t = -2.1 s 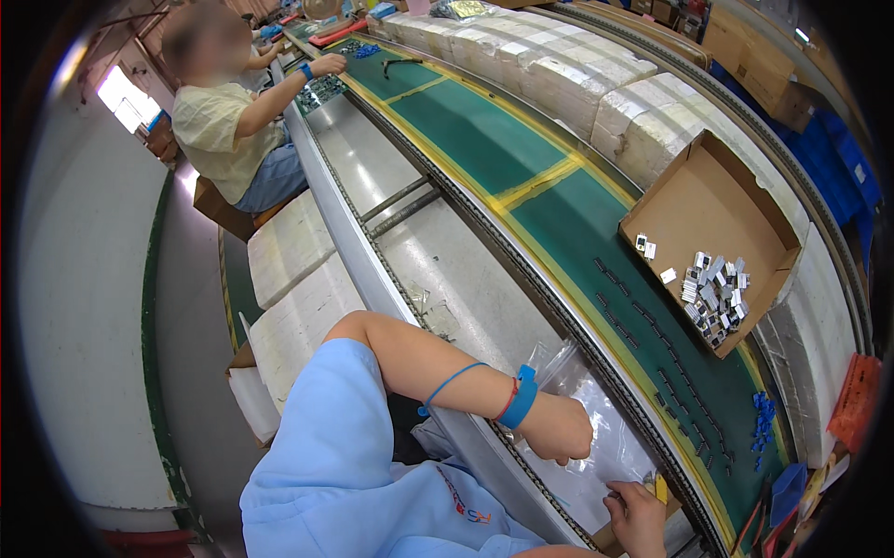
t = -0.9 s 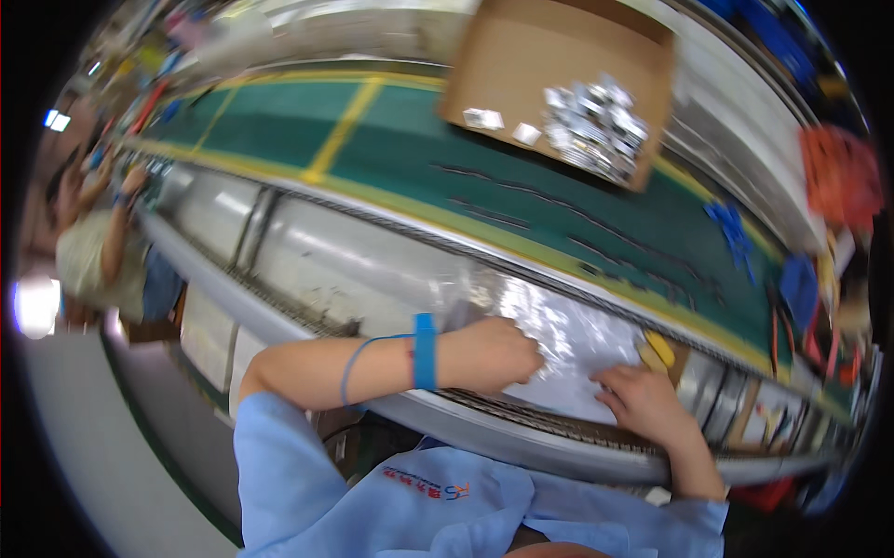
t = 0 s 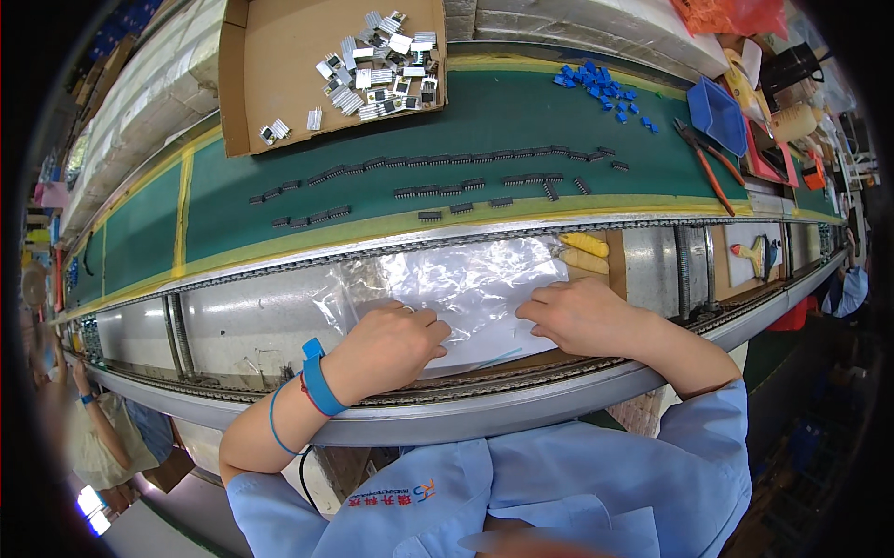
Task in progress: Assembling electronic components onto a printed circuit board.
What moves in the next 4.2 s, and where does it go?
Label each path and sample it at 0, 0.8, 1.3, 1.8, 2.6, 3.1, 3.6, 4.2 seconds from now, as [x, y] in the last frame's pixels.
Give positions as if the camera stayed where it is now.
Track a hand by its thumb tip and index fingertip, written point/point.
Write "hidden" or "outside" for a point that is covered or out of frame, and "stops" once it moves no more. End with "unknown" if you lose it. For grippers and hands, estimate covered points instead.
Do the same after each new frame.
green printed circuit board: [89, 336] [89, 336] [89, 336] [166, 315] [444, 316] [480, 314] stops
small blue component: hidden hidden hidden hidden hidden [630, 112] [613, 202] [591, 282]
left hand: [441, 355]/[431, 341] [449, 355]/[438, 341] [185, 243]/[173, 223] [121, 332]/[128, 331] [320, 346]/[310, 352] [410, 75]/[402, 66] [389, 87]/[380, 72] [381, 218]/[380, 187]
right hand: [539, 334]/[526, 317] [549, 331]/[537, 312] [642, 208]/[637, 186] [651, 133]/[649, 115] [621, 122]/[628, 114] [626, 117]/[623, 100] [615, 202]/[606, 185] [602, 276]/[596, 251]

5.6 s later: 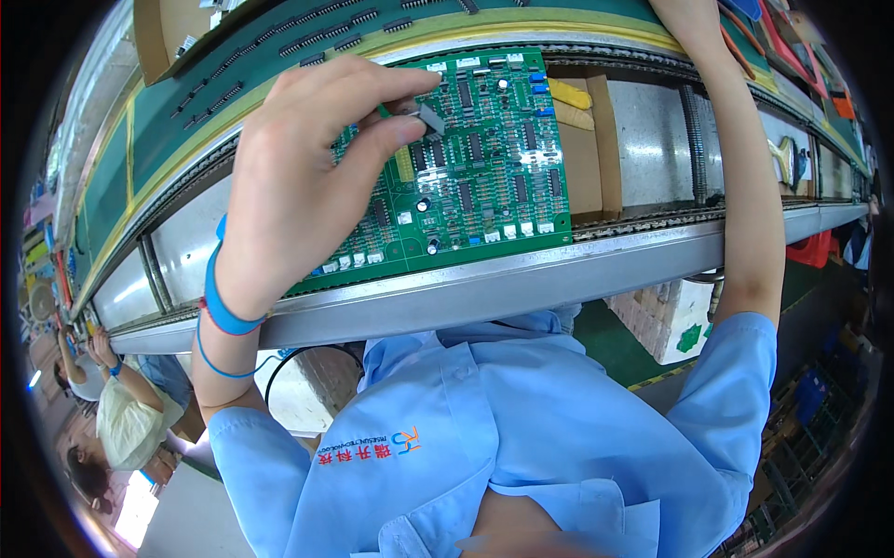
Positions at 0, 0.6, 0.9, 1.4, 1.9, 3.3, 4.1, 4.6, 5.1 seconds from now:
silver heatsink with transistor: [426, 120] [334, 99] [429, 224] hidden hidden [426, 222] stops
small blue component: hidden hidden hidden hidden outside outside [361, 140] [361, 139] [366, 147]
silver heatsink with transistor: hidden hidden hidden hidden hidden hidden hidden [242, 172] [275, 206]
left hand: [397, 131]/[424, 86] [307, 119]/[313, 82] [406, 230]/[422, 209] [406, 229]/[421, 213] [408, 244]/[432, 219] outside [179, 136]/[177, 117] [229, 209]/[220, 182] [253, 234]/[235, 219]
right hand: outside outside outside outside outside outside [383, 139]/[350, 124] [388, 134]/[349, 119] [396, 140]/[361, 133]

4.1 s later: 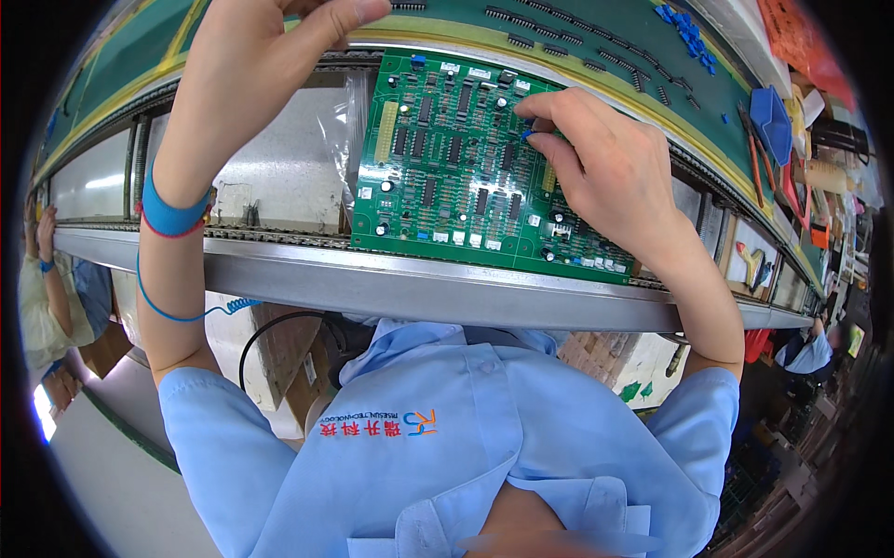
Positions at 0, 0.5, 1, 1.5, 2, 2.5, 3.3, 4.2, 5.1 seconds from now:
silver heatsink with transistor: hidden [386, 90] [405, 145] [381, 196] [402, 207] [596, 230] stops
black IC chip: hidden hidden hidden hidden hidden [674, 78] [708, 246] [682, 236] hidden
left hand: [382, 2]/outside [356, 119]/[366, 84] [366, 162]/[366, 134] [360, 205]/[369, 188] [363, 216]/[363, 200] [329, 160]/[332, 162] [540, 204]/[548, 198] [525, 198]/[529, 188] [539, 210]/[529, 202]
right hand: [537, 144]/[530, 117] [542, 143]/[535, 114] [542, 150]/[531, 130] [605, 161]/[606, 136] [626, 153]/[634, 129] [670, 79]/[676, 69] [710, 251]/[714, 252] [686, 240]/[695, 242] [714, 194]/[721, 189]

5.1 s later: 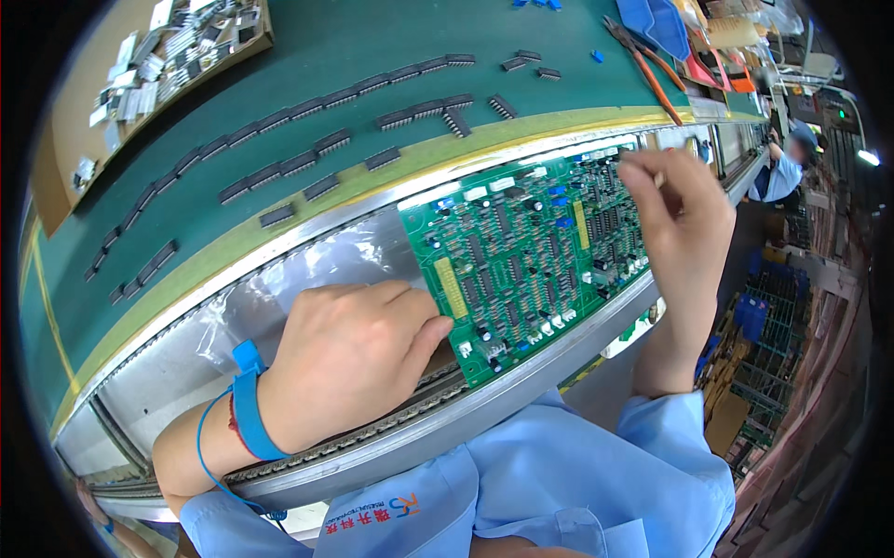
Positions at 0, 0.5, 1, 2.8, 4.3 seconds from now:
black IC chip: [513, 64] [482, 44] [526, 262] hidden [522, 270]
right hand: [626, 173]/[632, 161] [488, 57]/[506, 50] [526, 283]/[539, 281] [530, 269]/[543, 272] [430, 443]/[430, 427]

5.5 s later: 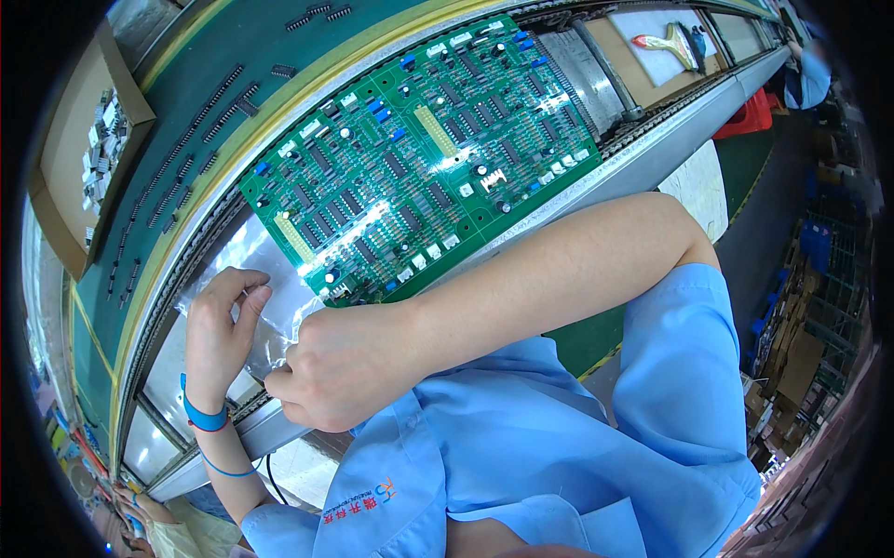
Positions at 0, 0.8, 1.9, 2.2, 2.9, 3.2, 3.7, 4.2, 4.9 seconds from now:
green printed circuit board: [423, 160] [423, 160] [429, 164] [427, 163] [432, 163] [445, 159] [411, 179] stops
left hand: [263, 295]/[258, 282] [261, 293]/[256, 281] [274, 307]/[268, 294] [273, 306]/[267, 294] [272, 307]/[266, 296] [274, 307]/[269, 294] [275, 310]/[270, 291] [274, 313]/[269, 293] [277, 313]/[271, 299]
right hand: [322, 391]/[323, 375] [308, 369]/[302, 350] [587, 116]/[594, 80] [568, 122]/[583, 79] [585, 111]/[595, 75] [600, 108]/[607, 81] [361, 390]/[325, 388] [301, 399]/[284, 386] [294, 350]/[288, 336]

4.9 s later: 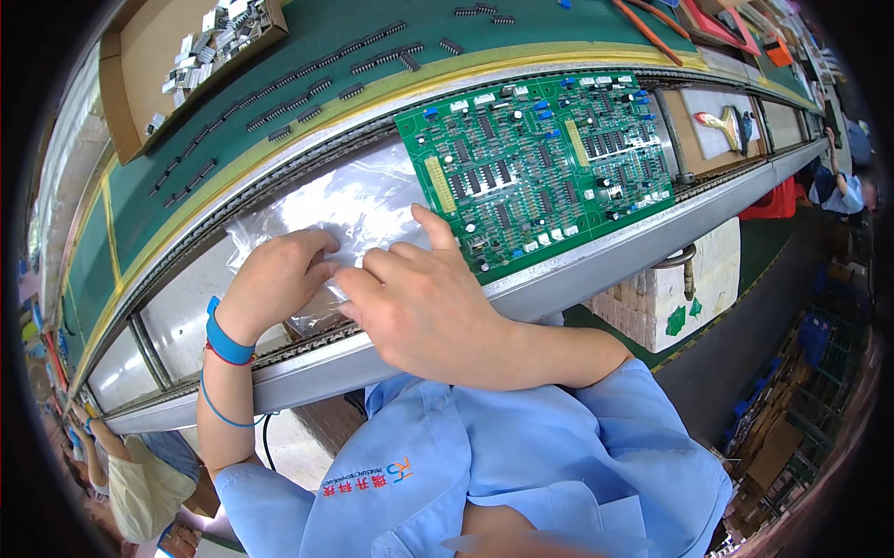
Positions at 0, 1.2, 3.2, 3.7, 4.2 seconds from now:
left hand: [333, 269]/[328, 255] [330, 271]/[329, 250] [372, 265]/[358, 254] [382, 244]/[368, 229] [371, 246]/[355, 232]
right hand: [359, 304]/[360, 288] [447, 223]/[455, 201] [696, 97]/[702, 90] [653, 39]/[654, 17] [440, 194]/[463, 176]

